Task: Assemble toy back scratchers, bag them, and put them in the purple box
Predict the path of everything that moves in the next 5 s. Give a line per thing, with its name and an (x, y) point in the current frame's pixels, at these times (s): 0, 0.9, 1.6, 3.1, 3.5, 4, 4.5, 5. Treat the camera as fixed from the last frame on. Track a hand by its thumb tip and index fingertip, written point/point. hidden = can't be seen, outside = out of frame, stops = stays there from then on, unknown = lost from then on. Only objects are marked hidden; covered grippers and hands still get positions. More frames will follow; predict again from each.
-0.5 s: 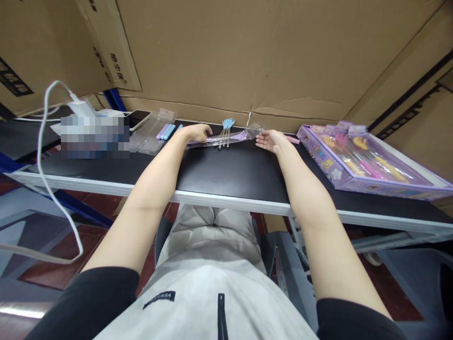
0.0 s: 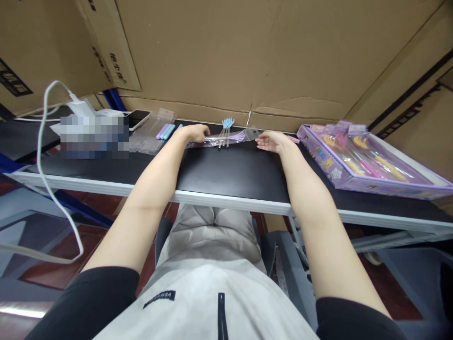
purple back scratcher in clear bag: (222, 139) (221, 140) (194, 141) (210, 141) stops
left hand: (200, 143)/(209, 136) (197, 143)/(207, 139) (238, 145)/(237, 127) (245, 144)/(247, 135) stops
right hand: (260, 138)/(258, 135) (255, 139)/(256, 138) (249, 140)/(253, 140) (279, 142)/(293, 142) (283, 143)/(293, 144) unknown

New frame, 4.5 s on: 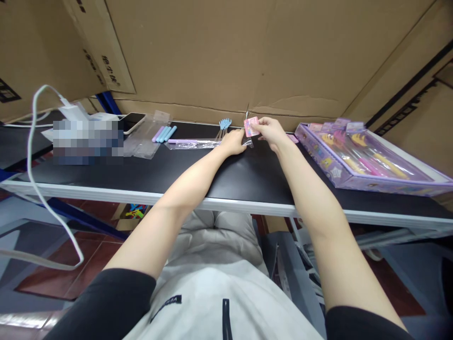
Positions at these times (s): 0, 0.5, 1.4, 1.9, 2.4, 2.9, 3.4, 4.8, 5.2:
pink label card: (251, 127) (255, 131) (248, 137) (249, 136) (246, 136) stops
right hand: (247, 123)/(255, 126) (248, 127)/(254, 127) (243, 128)/(250, 131) (249, 128)/(252, 130) (248, 133)/(252, 132) (244, 134)/(248, 134) (249, 131)/(253, 131) (250, 136)/(250, 126) (252, 120)/(254, 123)

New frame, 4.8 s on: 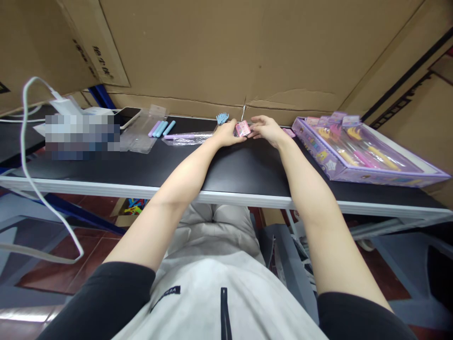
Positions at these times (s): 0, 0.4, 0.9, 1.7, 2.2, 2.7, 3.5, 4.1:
purple back scratcher in clear bag: (202, 139) (203, 139) (202, 139) (213, 139) (214, 131) (199, 101) (206, 116) (205, 115)
pink label card: (242, 128) (242, 128) (242, 128) (242, 131) (247, 118) (168, 64) (165, 106) (165, 100)
left hand: (243, 140)/(238, 129) (243, 142)/(238, 129) (243, 141)/(239, 128) (203, 137)/(203, 137) (204, 133)/(202, 133) (213, 111)/(207, 111) (200, 99)/(203, 105) (183, 105)/(186, 105)
right hand: (248, 131)/(248, 120) (249, 115)/(252, 118) (241, 131)/(248, 131) (244, 132)/(249, 129) (249, 121)/(252, 120) (221, 124)/(234, 127) (231, 127)/(239, 128) (234, 123)/(245, 127)

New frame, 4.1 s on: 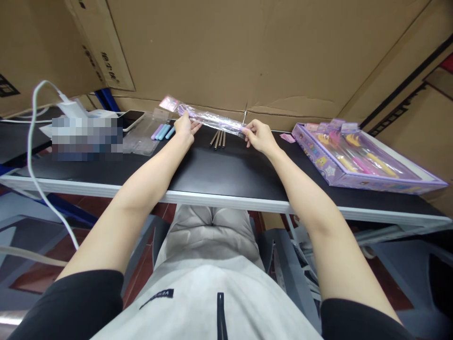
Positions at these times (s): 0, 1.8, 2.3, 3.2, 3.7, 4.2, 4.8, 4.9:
purple back scratcher in clear bag: (207, 119) hidden (333, 148) stops
pink label card: (169, 104) hidden (311, 121) stops
left hand: (186, 110)/(189, 109) (205, 114)/(205, 116) (209, 121)/(207, 119) (213, 135)/(213, 137) (220, 143)/(214, 145) (217, 142)/(213, 145) (209, 140)/(205, 137) (207, 140)/(205, 136)

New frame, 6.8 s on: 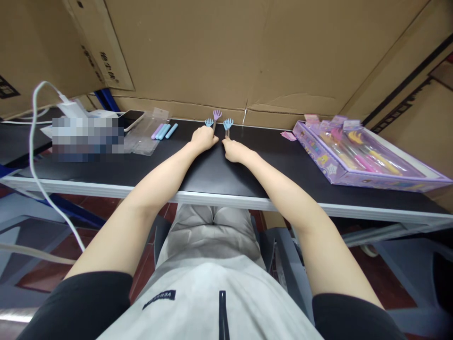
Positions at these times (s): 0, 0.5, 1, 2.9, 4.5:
purple-claw back scratcher: (216, 121) (224, 116) (246, 122) (243, 124) (254, 115)
purple handle grip: (157, 131) (157, 131) (157, 131) hidden (218, 125)
left hand: (214, 138)/(210, 137) (216, 134)/(214, 138) (225, 139)/(218, 140) unknown
right hand: (229, 150)/(222, 145) (226, 140)/(220, 126) (241, 117)/(242, 122) (238, 115)/(240, 120) (257, 100)/(249, 111)

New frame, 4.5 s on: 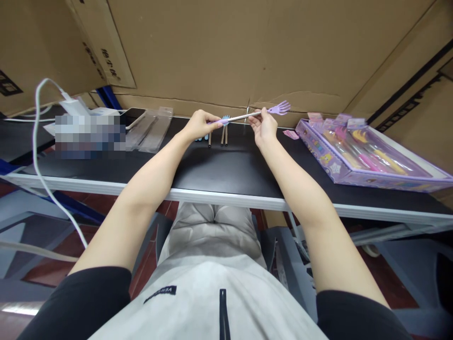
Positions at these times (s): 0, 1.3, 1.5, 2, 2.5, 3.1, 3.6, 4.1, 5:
purple-claw back scratcher: (256, 113) (242, 111) (241, 118) (245, 127) (246, 131) (247, 132) (247, 132) (249, 131) (252, 123)
purple handle grip: (220, 123) (232, 126) (235, 133) (250, 144) (248, 146) (249, 143) (247, 143) (246, 143) (236, 141)
left hand: (224, 126)/(222, 125) (234, 128)/(234, 124) (237, 138)/(237, 125) (228, 130)/(233, 124) (195, 127)/(197, 120) (195, 135)/(196, 129) (195, 133)/(195, 130) unknown
right hand: (260, 98)/(252, 109) (226, 122)/(229, 129) (230, 129)/(230, 133) (244, 132)/(241, 134) (246, 135)/(247, 135) (249, 136)/(249, 136) (249, 138)/(249, 135) (250, 139)/(242, 135) (250, 133)/(244, 129)

